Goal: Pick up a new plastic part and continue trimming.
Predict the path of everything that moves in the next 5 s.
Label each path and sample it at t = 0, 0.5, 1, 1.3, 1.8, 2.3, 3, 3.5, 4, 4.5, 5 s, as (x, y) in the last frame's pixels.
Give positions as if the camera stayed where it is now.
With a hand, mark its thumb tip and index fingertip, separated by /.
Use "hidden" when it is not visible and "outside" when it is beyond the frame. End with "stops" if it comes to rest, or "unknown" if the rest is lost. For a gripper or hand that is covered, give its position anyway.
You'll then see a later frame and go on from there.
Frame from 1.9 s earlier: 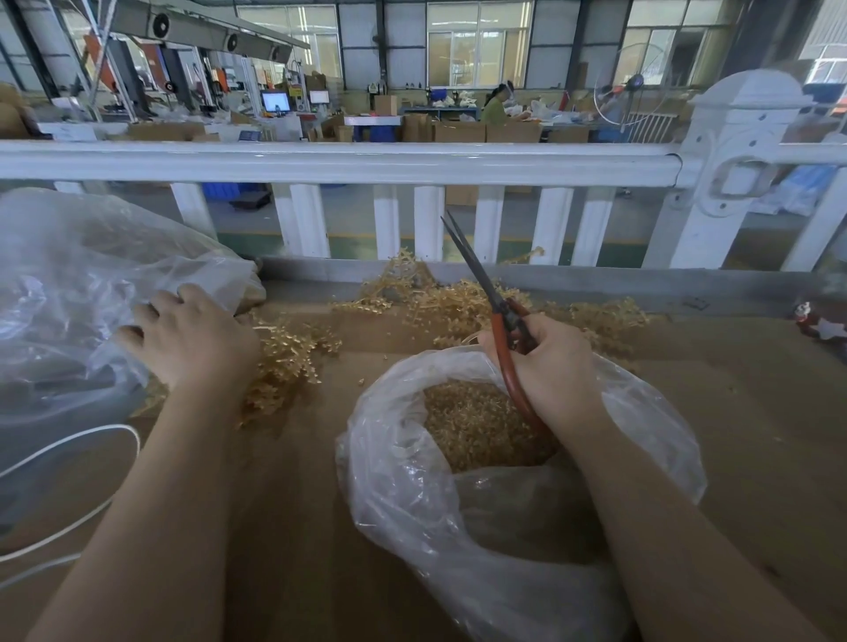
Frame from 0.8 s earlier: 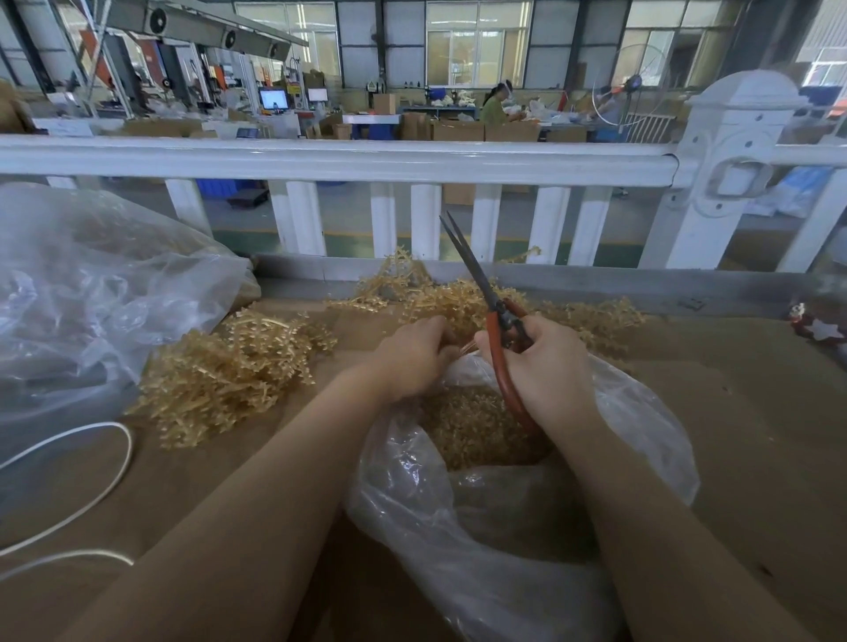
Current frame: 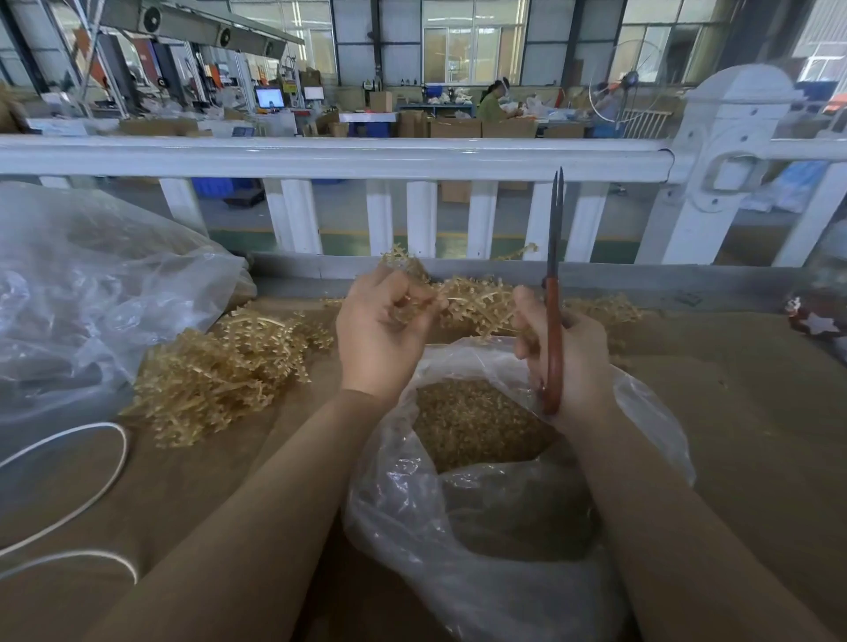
red-handled scissors: (552, 285) (564, 281) (543, 276) (541, 278) (541, 281) (532, 284) (571, 275) (566, 277) (519, 290) (565, 277) (566, 275)
gold plastic sprig: (453, 303) (490, 316) (489, 338) (473, 314) (455, 300) (445, 296) (466, 300) (474, 302) (464, 356) (475, 321) (473, 322)
left hand: (440, 299)/(429, 305) (464, 320)/(461, 322) (495, 314)/(487, 329) (468, 307)/(470, 311) (437, 288)/(450, 287) (423, 280)/(440, 279) (431, 280)/(458, 280) (442, 290)/(466, 293) (473, 335)/(478, 363) (486, 348)/(483, 326) (464, 291)/(464, 308)
right hand: (517, 287)/(513, 323) (509, 296)/(505, 318) (492, 307)/(493, 320) (494, 304)/(492, 318) (500, 302)/(488, 320) (487, 315)/(486, 326) (518, 296)/(520, 311) (516, 299)/(517, 317) (478, 315)/(479, 335) (512, 287)/(508, 303) (511, 287)/(510, 301)

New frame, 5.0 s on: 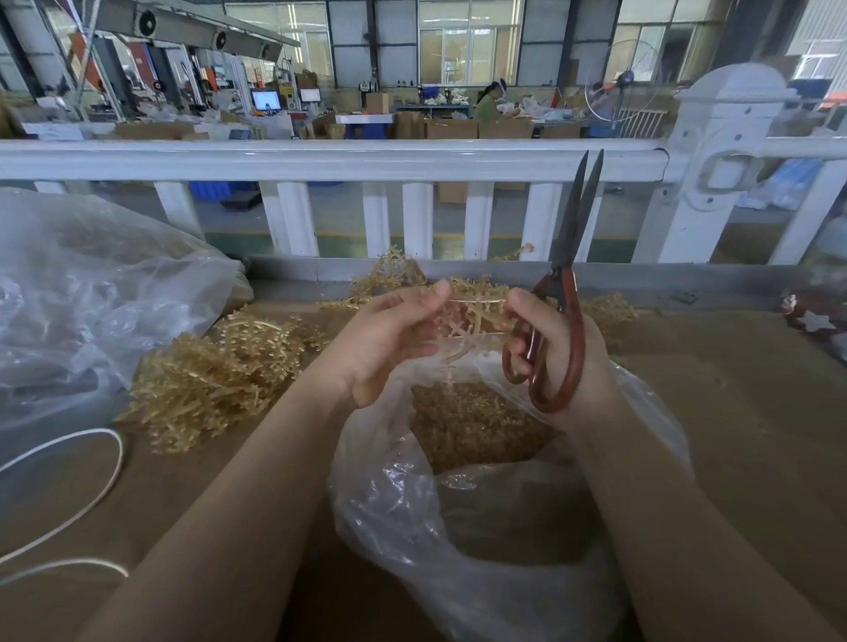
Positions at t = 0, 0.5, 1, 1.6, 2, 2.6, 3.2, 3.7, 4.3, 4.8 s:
red-handled scissors: (561, 277) (549, 277) (486, 302) (467, 323) (475, 323) (483, 318) (473, 326) stops
gold plastic sprig: (468, 324) (462, 308) (423, 279) (400, 269) (404, 267) (353, 268) (397, 258) (395, 257) (394, 258) (400, 265)
left hand: (459, 293)/(460, 310) (444, 311)/(455, 322) (421, 288)/(435, 294) (416, 286)/(422, 292) (433, 288)/(431, 282) (395, 279)/(394, 275) (423, 297)/(428, 282) (421, 297)/(428, 287) (417, 300)/(426, 291) (415, 308)/(423, 301)
right hand: (507, 289)/(506, 303) (505, 288)/(493, 307) (450, 324)/(462, 342) (439, 347)/(464, 357) (450, 340)/(475, 353) (454, 336)/(483, 351) (444, 345)/(483, 334) (443, 345)/(479, 329) stops

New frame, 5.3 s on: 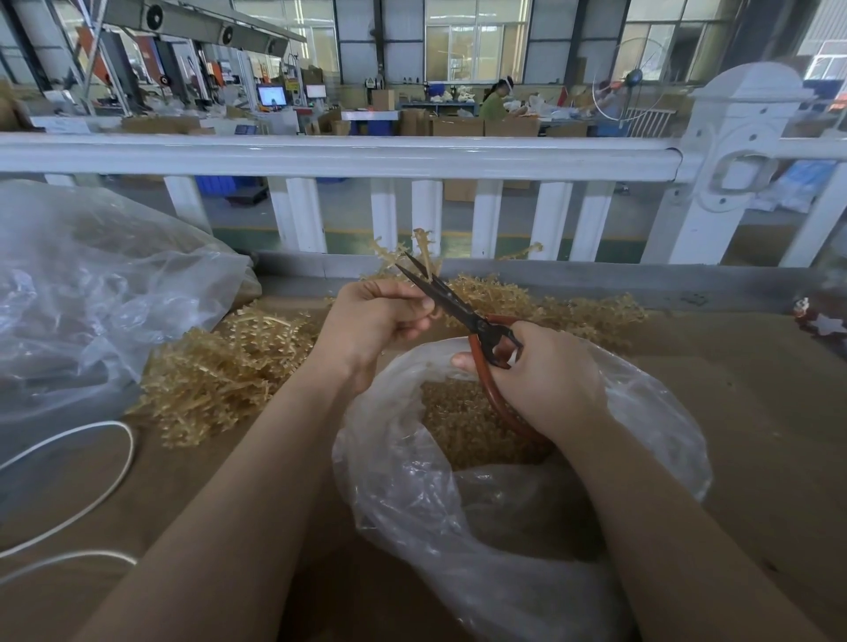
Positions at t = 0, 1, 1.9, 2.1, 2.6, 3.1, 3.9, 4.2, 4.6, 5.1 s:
red-handled scissors: (480, 328) (472, 339) (488, 323) (486, 326) (489, 324) (488, 324) (489, 314) (501, 302) (495, 301) (491, 319)
gold plastic sprig: (412, 262) (409, 264) (436, 277) (428, 266) (428, 268) (428, 266) (450, 277) (459, 296) (462, 302) (449, 284)
left hand: (426, 309)/(433, 303) (407, 311)/(419, 299) (443, 298)/(444, 297) (431, 291)/(436, 293) (429, 300)/(439, 300) (430, 295)/(434, 300) (451, 315)/(457, 314) (471, 328)/(475, 326) (461, 307)/(461, 314) (436, 292)/(438, 294)
right hand: (452, 355)/(489, 346) (445, 362)/(482, 350) (459, 345)/(487, 352) (456, 346)/(482, 334) (461, 345)/(497, 331) (461, 344)/(493, 334) (463, 335)/(488, 353) (472, 323)/(486, 342) (474, 327)/(487, 338) (459, 340)/(495, 325)

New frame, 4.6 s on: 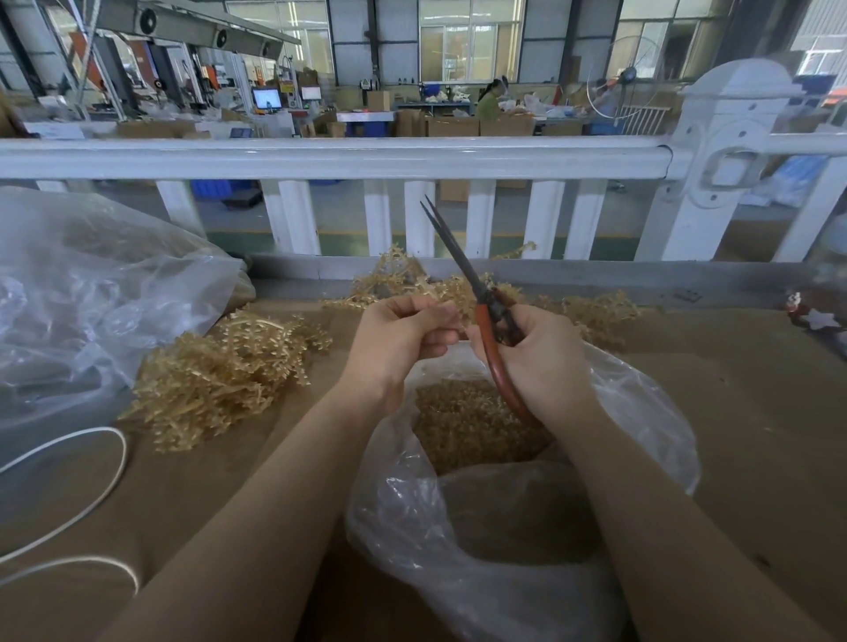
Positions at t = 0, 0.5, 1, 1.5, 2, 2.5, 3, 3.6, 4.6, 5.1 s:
red-handled scissors: (486, 302) (482, 320) (482, 320) (484, 318) (485, 318) (484, 317) (480, 321) (500, 300) (485, 320) (483, 318)
gold plastic sprig: (453, 303) (439, 286) (442, 287) (447, 285) (448, 284) (451, 283) (454, 284) (463, 296) (435, 290) (436, 289)
left hand: (452, 308)/(452, 316) (427, 293)/(428, 296) (430, 303)/(439, 298) (438, 300)/(445, 299) (434, 299)/(445, 297) (441, 301)/(448, 293) (435, 300)/(443, 301) (452, 312)/(454, 309) (421, 295)/(441, 293) (428, 290)/(448, 290)
right hand: (466, 328)/(478, 339) (450, 341)/(486, 326) (447, 343)/(493, 332) (452, 344)/(494, 332) (452, 343)/(496, 337) (454, 344)/(493, 337) (449, 343)/(480, 343) (474, 325)/(487, 341) (452, 339)/(494, 331) (454, 345)/(496, 343)

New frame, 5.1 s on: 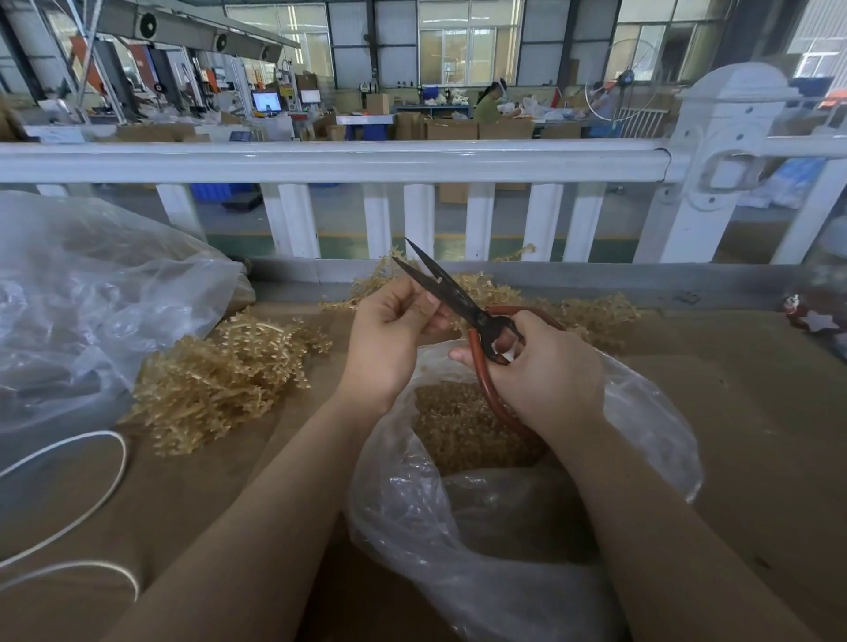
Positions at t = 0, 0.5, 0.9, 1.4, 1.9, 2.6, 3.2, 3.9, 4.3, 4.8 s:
red-handled scissors: (482, 322) (481, 322) (498, 301) (512, 293) (512, 294) (513, 289) (481, 324) (476, 327) stops
gold plastic sprig: (434, 293) (434, 293) (443, 314) (446, 318) (469, 330) (439, 292) (393, 280) (387, 271) (381, 271) (377, 271)
left hand: (426, 294)/(446, 294) (429, 293)/(446, 292) (406, 286)/(424, 295) (412, 290)/(433, 293) (476, 334)/(456, 317) (444, 312)/(446, 307) (425, 287)/(428, 280) (414, 284)/(410, 277) (421, 293)/(415, 279) (424, 291)/(406, 284)
right hand: (453, 348)/(495, 347) (448, 351)/(495, 350) (461, 326)/(489, 336) (474, 317)/(492, 321) (478, 317)/(487, 322) (476, 313)/(490, 314) (471, 339)/(487, 361) (449, 343)/(478, 330) stops

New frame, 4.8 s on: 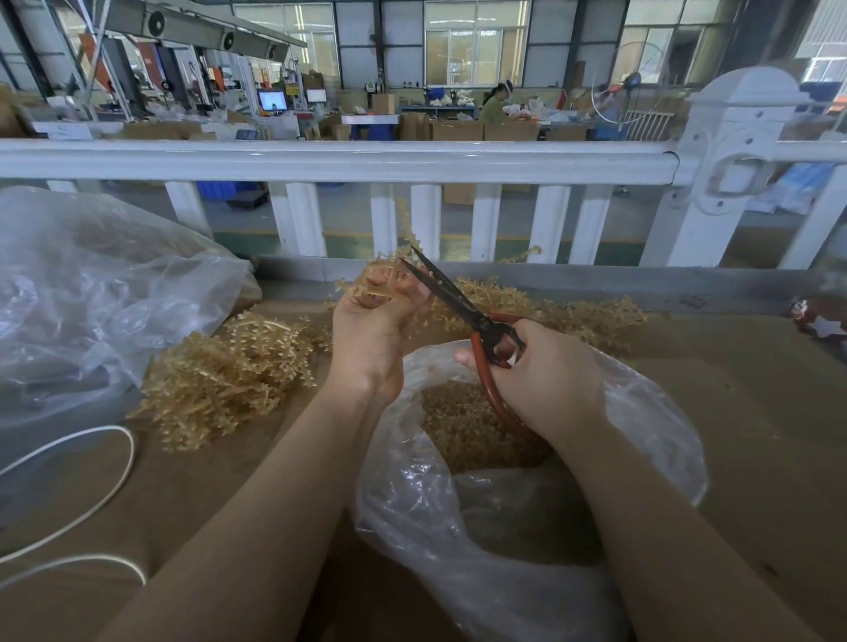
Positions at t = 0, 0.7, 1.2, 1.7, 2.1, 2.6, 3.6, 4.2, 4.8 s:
gold plastic sprig: (386, 270) (399, 268) (404, 272) stops
left hand: (432, 290)/(416, 283) (438, 301)/(433, 286) stops
right hand: (454, 344)/(489, 332) (455, 349)/(494, 336) (455, 349)/(493, 333) (460, 350)/(498, 341) (458, 346)/(500, 340) (456, 349)/(495, 347) (462, 345)/(503, 342) (463, 345)/(510, 354) (461, 345)/(496, 343)

